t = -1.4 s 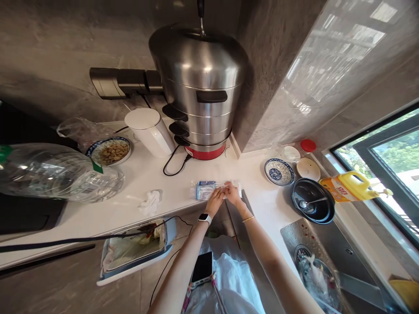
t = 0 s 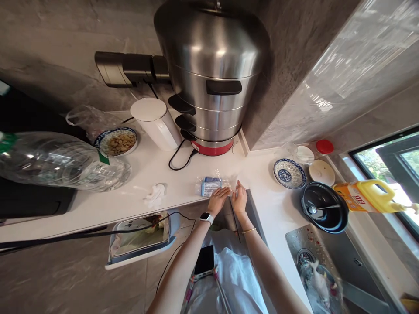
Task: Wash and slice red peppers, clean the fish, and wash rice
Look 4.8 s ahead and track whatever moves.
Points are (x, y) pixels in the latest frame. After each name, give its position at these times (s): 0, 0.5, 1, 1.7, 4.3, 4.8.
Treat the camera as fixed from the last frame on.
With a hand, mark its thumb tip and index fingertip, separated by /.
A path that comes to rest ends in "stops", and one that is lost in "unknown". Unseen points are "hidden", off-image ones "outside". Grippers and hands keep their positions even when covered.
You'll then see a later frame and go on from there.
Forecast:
left hand: (226, 196)/(232, 192) (224, 197)/(230, 194) (226, 201)/(225, 187) (227, 196)/(228, 180) (116, 241)/(123, 241) (99, 254)/(107, 244)
right hand: (235, 192)/(233, 186) (235, 197)/(224, 188) (229, 199)/(222, 188) (229, 192)/(234, 193) (147, 228)/(147, 230) (145, 230)/(149, 230)

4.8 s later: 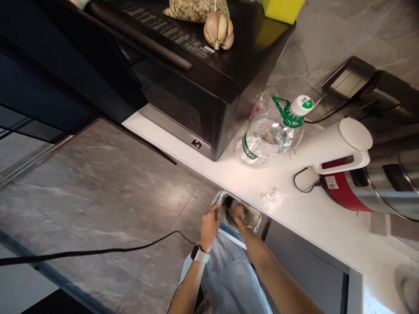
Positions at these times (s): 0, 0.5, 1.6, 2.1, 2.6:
left hand: (217, 210)/(220, 205) (217, 210)/(219, 206) outside outside outside
right hand: (228, 207)/(229, 208) (229, 208)/(229, 212) outside unknown

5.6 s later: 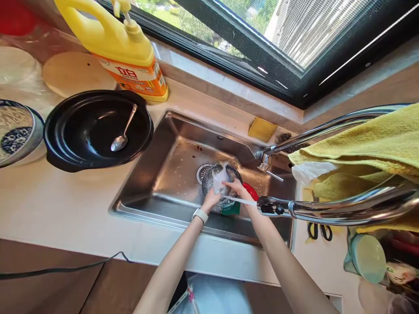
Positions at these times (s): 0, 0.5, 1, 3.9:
silver fish: (220, 180) (225, 184) (221, 184) (189, 175)
round clear dish: (221, 184) (221, 184) (222, 187) (197, 178)
left hand: (221, 193)/(218, 187) (218, 192)/(215, 186) (219, 201)/(221, 189) (176, 177)/(178, 176)

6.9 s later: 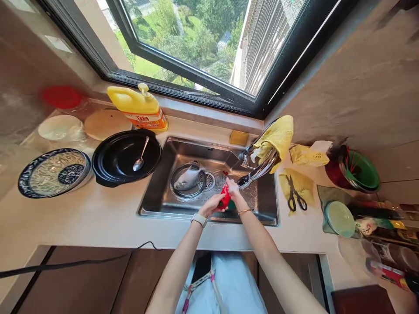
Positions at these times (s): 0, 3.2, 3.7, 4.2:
long red pepper: (225, 196) (201, 185) (290, 246) outside
left hand: (226, 195)/(228, 198) (210, 196)/(206, 190) (314, 278)/(306, 274) outside
right hand: (225, 178)/(226, 182) (253, 220)/(255, 207) outside outside

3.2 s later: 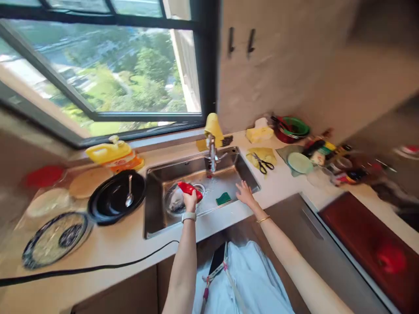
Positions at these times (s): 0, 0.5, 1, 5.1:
long red pepper: (190, 191) (283, 202) (374, 233) (367, 230)
left hand: (197, 191)/(193, 188) (286, 201)/(283, 203) (377, 235)/(368, 233) (249, 146)/(246, 141)
right hand: (238, 193)/(236, 183) (311, 246)/(314, 240) (392, 268)/(397, 265) (250, 182)/(251, 184)

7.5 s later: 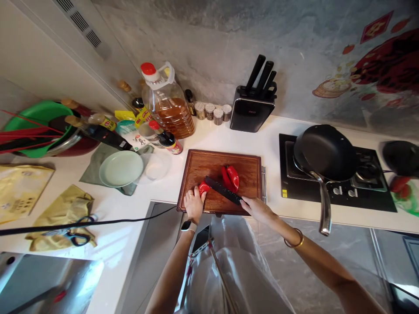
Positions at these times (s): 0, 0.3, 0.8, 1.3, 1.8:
long red pepper: (202, 189) (201, 189) (201, 189) (197, 191) (193, 187)
black kitchen knife: (225, 192) (221, 191) (212, 186) (215, 187) (254, 187)
left hand: (204, 192)/(196, 187) (204, 192)/(196, 187) (205, 191)/(196, 187) (202, 192)/(193, 187) (228, 187)/(236, 182)
right hand: (242, 202)/(239, 203) (236, 204)/(233, 203) (226, 202)/(223, 199) (226, 202)/(226, 201) (259, 207)/(256, 211)

